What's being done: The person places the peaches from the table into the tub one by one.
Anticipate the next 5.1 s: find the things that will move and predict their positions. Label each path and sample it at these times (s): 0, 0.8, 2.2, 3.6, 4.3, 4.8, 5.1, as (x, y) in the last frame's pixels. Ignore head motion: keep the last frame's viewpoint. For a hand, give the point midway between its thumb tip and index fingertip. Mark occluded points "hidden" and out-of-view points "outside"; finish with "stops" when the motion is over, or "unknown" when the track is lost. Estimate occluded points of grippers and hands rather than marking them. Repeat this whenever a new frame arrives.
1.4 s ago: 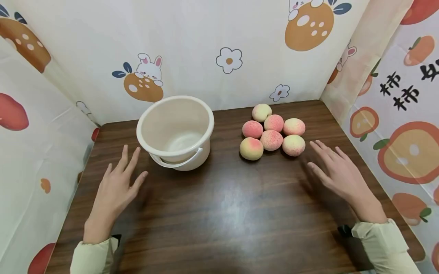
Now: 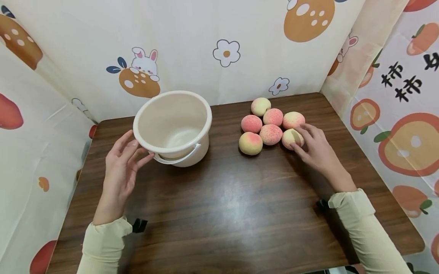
pale yellow and pink peach: (292, 139) (292, 139) (294, 139) (286, 124) (272, 114) (258, 107) (247, 105)
right hand: (295, 138) (287, 138) (289, 138) (279, 124) (265, 112) (251, 106) (240, 104)

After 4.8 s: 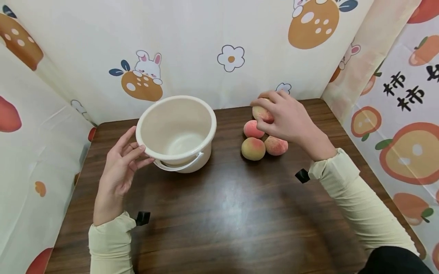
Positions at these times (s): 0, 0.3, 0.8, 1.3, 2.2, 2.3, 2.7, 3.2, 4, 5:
pale yellow and pink peach: (264, 113) (253, 111) (238, 108) (219, 107) (197, 114) (195, 115) (192, 119) (192, 123) (195, 132) (194, 139)
right hand: (256, 112) (246, 110) (229, 107) (210, 108) (191, 116) (189, 117) (185, 122) (186, 128) (190, 135) (191, 141)

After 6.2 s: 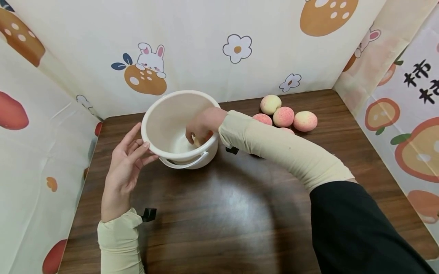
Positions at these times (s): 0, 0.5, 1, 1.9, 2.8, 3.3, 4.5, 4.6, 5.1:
right hand: (198, 144) (190, 141) (181, 135) (190, 120) (224, 117) (239, 123) (252, 141) (252, 141) (249, 144)

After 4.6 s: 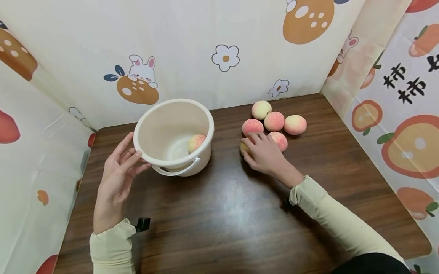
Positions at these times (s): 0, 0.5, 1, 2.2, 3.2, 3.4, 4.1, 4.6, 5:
yellow peach with red blush: (250, 148) (249, 147) (249, 147) (238, 129) (213, 100) (207, 97) (190, 99) (183, 110) (182, 116)
right hand: (243, 145) (241, 148) (241, 148) (230, 130) (203, 101) (198, 98) (182, 102) (175, 113) (174, 121)

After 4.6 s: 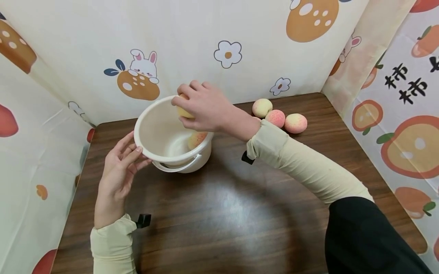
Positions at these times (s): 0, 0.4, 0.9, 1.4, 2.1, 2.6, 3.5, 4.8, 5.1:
yellow peach with red blush: (187, 107) (185, 113) (183, 117) (180, 122) (173, 128) (175, 131) (180, 135) (183, 137) (184, 136)
right hand: (177, 109) (176, 117) (177, 122) (176, 126) (171, 132) (173, 134) (174, 135) (177, 135) (174, 132)

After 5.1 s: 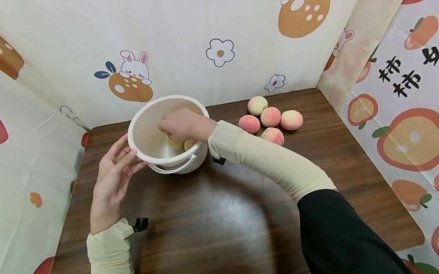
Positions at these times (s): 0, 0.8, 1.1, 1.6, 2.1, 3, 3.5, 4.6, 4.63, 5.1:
right hand: (168, 133) (167, 119) (171, 112) (186, 102) (205, 97) (227, 108) (234, 114) (240, 126) stops

